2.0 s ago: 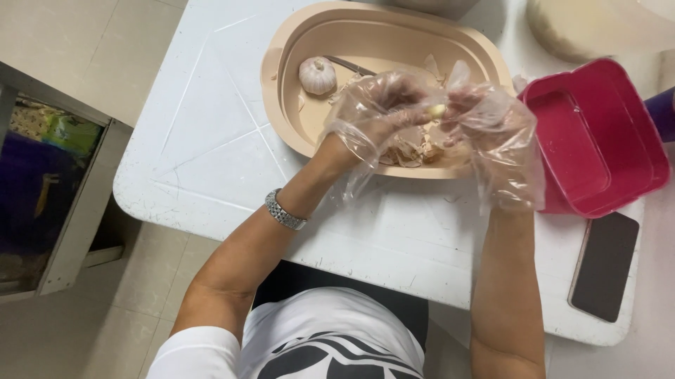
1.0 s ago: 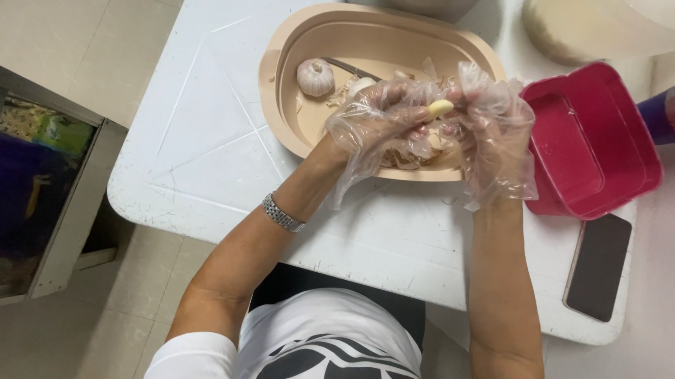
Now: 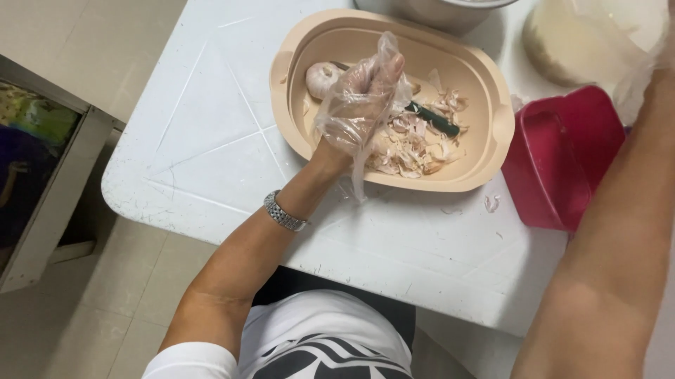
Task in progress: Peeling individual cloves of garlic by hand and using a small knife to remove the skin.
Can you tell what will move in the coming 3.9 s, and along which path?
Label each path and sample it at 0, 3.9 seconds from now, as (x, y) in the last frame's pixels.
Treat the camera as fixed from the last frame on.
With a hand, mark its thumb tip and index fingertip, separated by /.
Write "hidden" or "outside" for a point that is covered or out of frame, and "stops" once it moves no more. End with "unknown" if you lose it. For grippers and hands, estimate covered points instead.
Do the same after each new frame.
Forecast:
left hand: (391, 107)/(389, 58) (450, 141)/(460, 133)

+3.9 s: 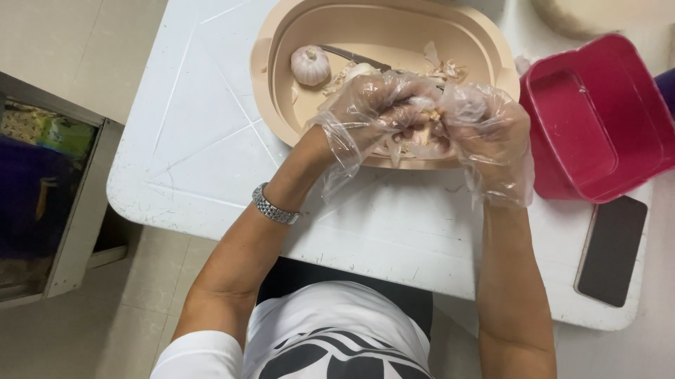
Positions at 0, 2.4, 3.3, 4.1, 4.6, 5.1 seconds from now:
left hand: (427, 110)/(440, 101) (403, 68)/(414, 76) (399, 89)/(412, 86) (427, 117)/(437, 105) (430, 111)/(447, 124) (413, 125)/(434, 123)
right hand: (465, 116)/(453, 114) (559, 148)/(475, 84) (486, 111)/(462, 108) (442, 126)/(448, 118) (449, 136)/(449, 126) (453, 135)/(445, 125)

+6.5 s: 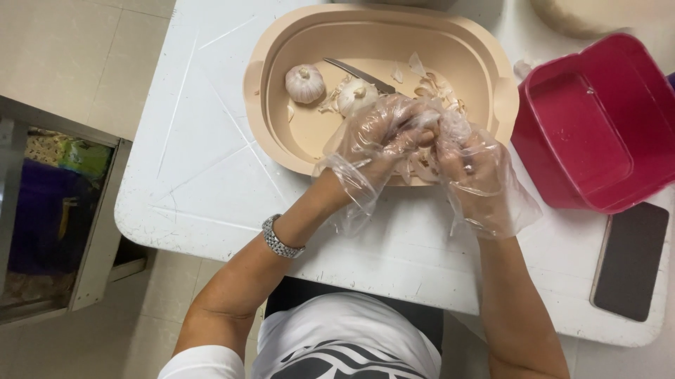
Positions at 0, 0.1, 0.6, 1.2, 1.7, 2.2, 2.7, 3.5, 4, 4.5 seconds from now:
garlic clove with tan skin: hidden hidden hidden hidden (388, 77) hidden hidden (414, 140) (408, 106) hidden
small green-handled knife: (385, 87) (385, 87) (385, 87) (409, 78) (427, 71) (398, 101) (400, 136) (418, 105) (440, 96) (405, 121)
left hand: (427, 136)/(417, 100) (432, 131)/(425, 104) (384, 91)/(379, 89) (381, 75)/(377, 72) (387, 72)/(389, 71) (379, 63)/(382, 86) (374, 143)/(380, 120) (390, 177)/(410, 154) (409, 109)/(411, 95) (353, 118)/(365, 106)
right hand: (443, 146)/(438, 148) (443, 145)/(436, 147) (463, 98)/(458, 113) (432, 72)/(417, 57) (429, 118)/(441, 76) (422, 152)/(412, 110) (426, 173)/(408, 145) (416, 128)/(412, 112) (442, 129)/(426, 101) (415, 157)/(402, 120)

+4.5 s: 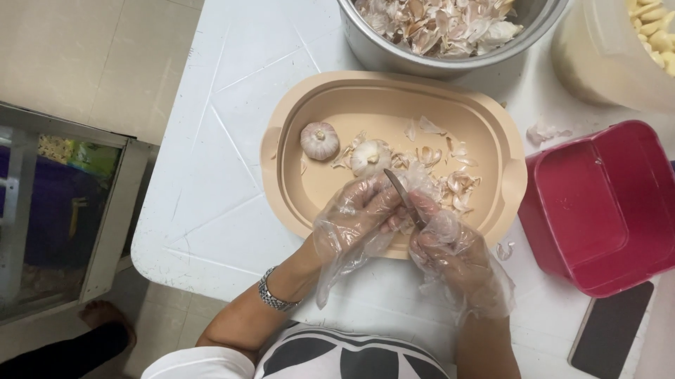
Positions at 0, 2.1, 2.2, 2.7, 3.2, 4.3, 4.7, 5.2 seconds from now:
garlic clove with tan skin: hidden (412, 187) (412, 189) (410, 200) (408, 211) hidden hidden hidden
small green-handled knife: (417, 219) (404, 152) stops
left hand: (367, 206)/(379, 197) (409, 199)/(408, 183) (401, 182)/(410, 183) (411, 187)/(413, 192) (406, 189)/(409, 202) (396, 219)/(408, 191) (403, 209)/(411, 193) (397, 224)/(410, 191)
right hand: (422, 244)/(413, 198) (450, 204)/(433, 198) (423, 205)/(423, 197) (411, 204)/(419, 219) (418, 207)/(428, 221) (425, 221)/(433, 208) (415, 216)/(423, 204) (416, 215)/(422, 198)

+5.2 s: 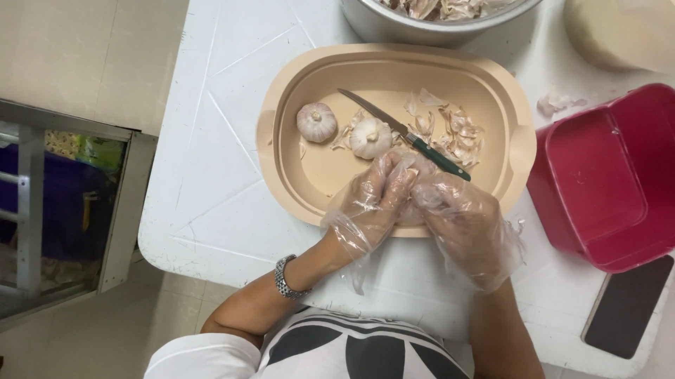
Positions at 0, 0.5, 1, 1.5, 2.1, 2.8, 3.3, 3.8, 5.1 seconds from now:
left hand: (398, 205)/(411, 171) (404, 177)/(419, 172) (400, 194)/(411, 169) (403, 198)/(404, 172) (404, 202)/(411, 181) (411, 173)/(429, 174) (423, 184)/(425, 196) (409, 216)/(416, 188) (419, 174)/(428, 177)
right hand: (417, 195)/(422, 177) (415, 202)/(424, 186) (402, 195)/(414, 178) (421, 198)/(419, 173) (410, 196)/(420, 177) (454, 183)/(453, 175) (455, 190)/(458, 182) (444, 198)/(455, 187) (486, 207)/(464, 166)

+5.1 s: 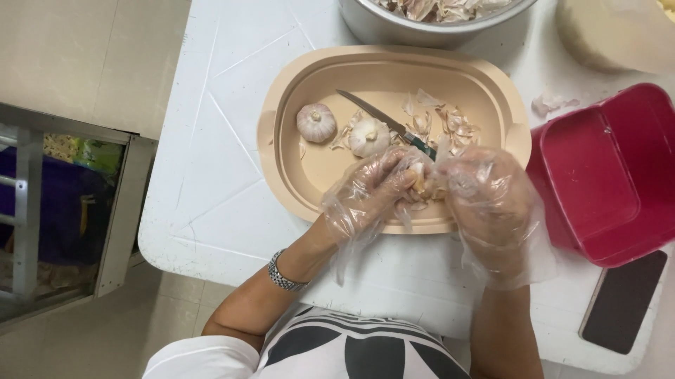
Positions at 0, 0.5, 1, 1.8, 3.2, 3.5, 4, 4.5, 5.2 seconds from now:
garlic clove with tan skin: (418, 177) (420, 183) (433, 191) (430, 181) (425, 185) (428, 195) (418, 184) stops
left hand: (419, 173)/(428, 176) (420, 172)/(426, 160) (431, 184)/(431, 168) (427, 180)/(421, 164) (438, 189)/(435, 169) (428, 200)/(420, 174) (417, 181)/(419, 171) (416, 177)/(419, 165) (415, 179)/(422, 162)
right hand: (485, 206)/(463, 166) (430, 195)/(437, 177) (429, 197)/(440, 191) (422, 185)/(428, 177) (441, 179)/(458, 168) (433, 182)/(450, 181) (423, 186)/(440, 204) (429, 186)/(446, 195) (414, 172)/(434, 199)

